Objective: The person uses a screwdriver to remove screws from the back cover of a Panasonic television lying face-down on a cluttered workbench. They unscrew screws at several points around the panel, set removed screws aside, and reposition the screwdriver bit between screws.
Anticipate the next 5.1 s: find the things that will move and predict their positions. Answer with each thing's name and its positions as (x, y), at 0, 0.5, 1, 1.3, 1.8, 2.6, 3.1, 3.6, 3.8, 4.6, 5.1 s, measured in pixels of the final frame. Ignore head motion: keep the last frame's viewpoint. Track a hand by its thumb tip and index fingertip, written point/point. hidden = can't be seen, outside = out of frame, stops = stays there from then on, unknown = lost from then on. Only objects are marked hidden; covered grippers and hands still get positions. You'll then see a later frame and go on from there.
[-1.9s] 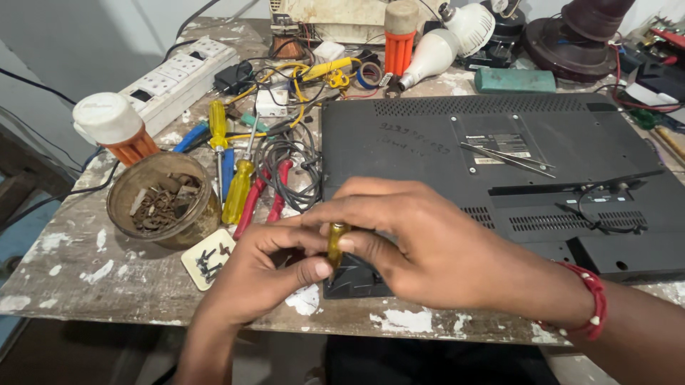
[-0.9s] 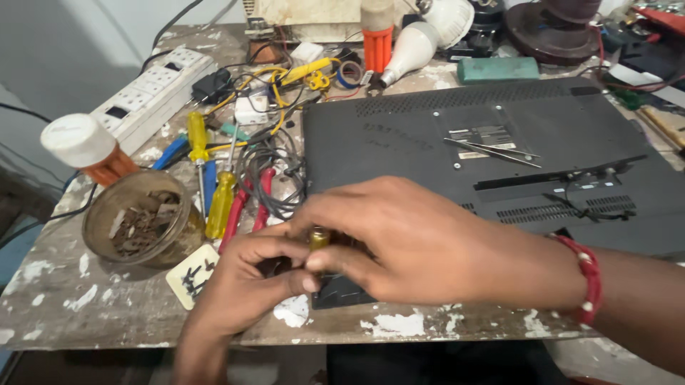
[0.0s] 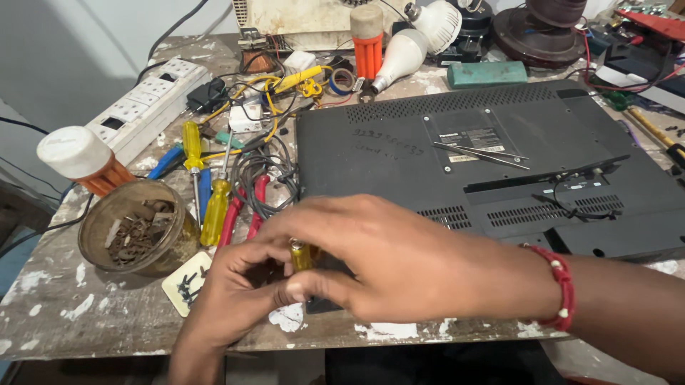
small translucent yellow screwdriver: (302, 261) (299, 264) (292, 256) (298, 260) (292, 259) (297, 243) (308, 232) (442, 111) (548, 102) outside outside
small black screw: hidden hidden hidden hidden hidden (258, 281) (324, 215) (410, 131) (518, 136) outside outside
small cream tray of screws: (190, 284) (190, 284) (190, 284) (190, 284) (190, 284) (156, 299) (160, 304) hidden hidden hidden hidden
left hand: (304, 290)/(297, 272) (302, 292)/(303, 260) (297, 283)/(298, 251) (296, 286)/(298, 260) (299, 293)/(301, 243) (265, 297)/(264, 273) (270, 291)/(267, 282) (408, 148)/(406, 128) (542, 112)/(540, 102) outside outside
right hand: (301, 291)/(275, 249) (310, 258)/(267, 244) (283, 253)/(260, 233) (302, 253)/(260, 233) (287, 262)/(264, 237) (295, 240)/(274, 214) (314, 222)/(295, 196) (503, 121)/(495, 116) (591, 121)/(585, 121) outside outside

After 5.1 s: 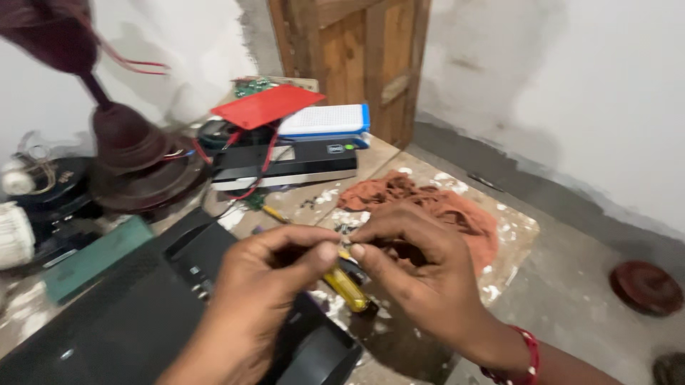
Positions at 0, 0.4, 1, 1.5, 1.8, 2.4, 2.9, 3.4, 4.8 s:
small translucent yellow screwdriver: (337, 280) (311, 266) (304, 260) (301, 252) (301, 256) (305, 269) (327, 288) (343, 260) (298, 288)
small black screw: (347, 243) (362, 224) hidden hidden hidden hidden hidden hidden hidden
left hand: (331, 255)/(332, 242) (303, 234)/(311, 217) (308, 245)/(306, 209) (308, 237)/(302, 208) (305, 239)/(300, 209) (316, 258)/(303, 216) (320, 275)/(317, 256) (274, 265)/(281, 255) (290, 283)/(297, 275)
right hand: (358, 253)/(358, 239) (374, 234)/(372, 221) (369, 235)/(367, 228) (363, 229)/(365, 223) (367, 228)/(366, 219) (362, 240)/(360, 226) (361, 308)/(364, 290) (386, 249)/(382, 245) (332, 288)/(319, 279)

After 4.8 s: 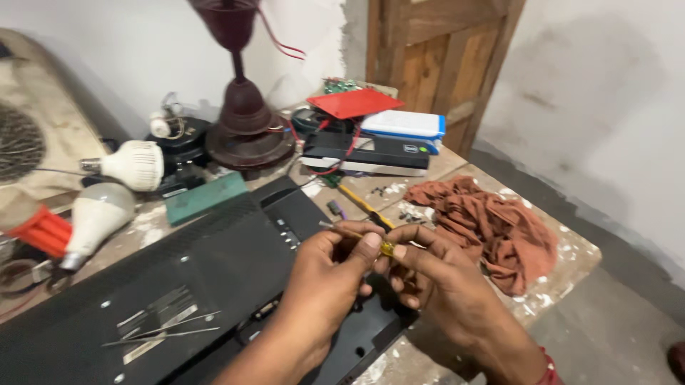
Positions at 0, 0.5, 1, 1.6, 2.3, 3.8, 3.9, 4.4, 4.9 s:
small translucent yellow screwdriver: (375, 244) (249, 269) (283, 264) (373, 262) (381, 251) (374, 253) stops
purple and green toothbrush: (341, 216) (340, 233) (355, 210) (477, 310) (473, 298) (480, 327) (477, 328) (471, 329) (471, 326)
left hand: (374, 235)/(376, 233) (248, 232)/(265, 251) (297, 249)/(297, 274) (389, 267)/(381, 264) (394, 256)/(388, 258) (389, 257)/(378, 254) stops
right hand: (402, 250)/(390, 244) (355, 230)/(364, 225) (350, 194)/(364, 193) (470, 322)/(473, 315) (463, 319)/(480, 319) (468, 340)/(464, 336) (465, 341)/(466, 341) (463, 343)/(458, 339) (462, 344)/(455, 341)

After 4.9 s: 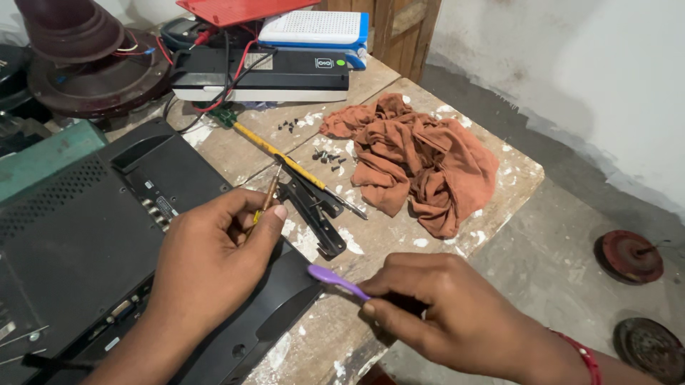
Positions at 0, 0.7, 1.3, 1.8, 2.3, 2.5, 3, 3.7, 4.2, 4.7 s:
purple and green toothbrush: (371, 299) (372, 256) (351, 273) (328, 290) (369, 251) (381, 243) (376, 260) (377, 249) (380, 266) (376, 281)
right hand: (368, 316)/(362, 310) (376, 272)/(357, 261) (353, 287)/(345, 272) (336, 301)/(342, 286) (366, 258)/(372, 246) (375, 256)/(377, 248) (370, 266)/(375, 257) (366, 261)/(374, 251) (371, 277)/(382, 267) (366, 290)/(382, 284)

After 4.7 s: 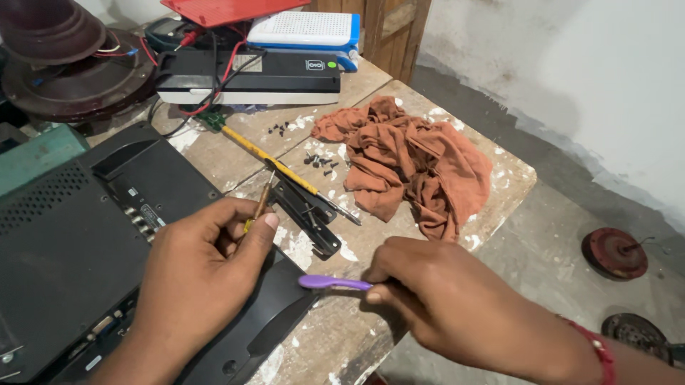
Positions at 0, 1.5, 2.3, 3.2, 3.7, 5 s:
purple and green toothbrush: (378, 288) (388, 282) (380, 285) (381, 273) (381, 277) (432, 193)
right hand: (368, 297)/(383, 290) (374, 293)/(387, 285) (367, 294)/(382, 285) (371, 284)/(383, 278) (368, 287)/(379, 281) (428, 181)/(435, 180)

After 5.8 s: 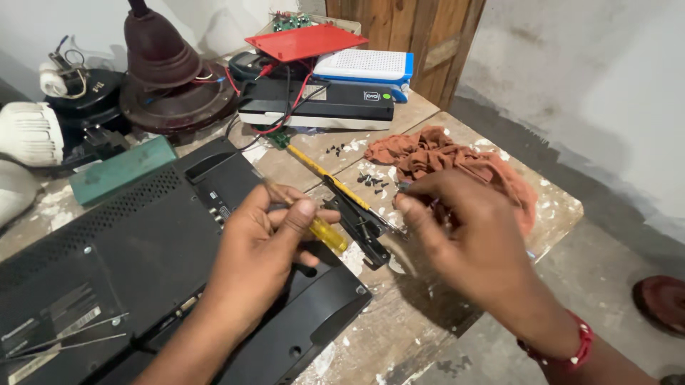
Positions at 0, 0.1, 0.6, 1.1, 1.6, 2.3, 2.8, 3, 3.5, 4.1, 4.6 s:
small translucent yellow screwdriver: (308, 219) (305, 213) (309, 211) (353, 212) (407, 239) (385, 245) (361, 254) (345, 251) (362, 244) (363, 245) (360, 264)
left hand: (308, 204)/(310, 205) (303, 200)/(305, 202) (283, 200)/(297, 209) (314, 222)/(325, 216) (317, 224)/(317, 206) (321, 233)/(322, 213) (325, 267)/(328, 249) (329, 276)/(331, 257) (330, 249)/(333, 230) (322, 235)/(325, 217) (310, 236)/(317, 217)
right hand: (404, 208)/(412, 197) (375, 229)/(381, 219) (346, 240)/(348, 245) (396, 209)/(391, 203) (438, 207)/(421, 196) (397, 225)/(386, 205) (358, 239)/(346, 212) (350, 245)/(340, 216) (347, 256)/(338, 205) (360, 267)/(336, 232) (372, 280)/(334, 253)

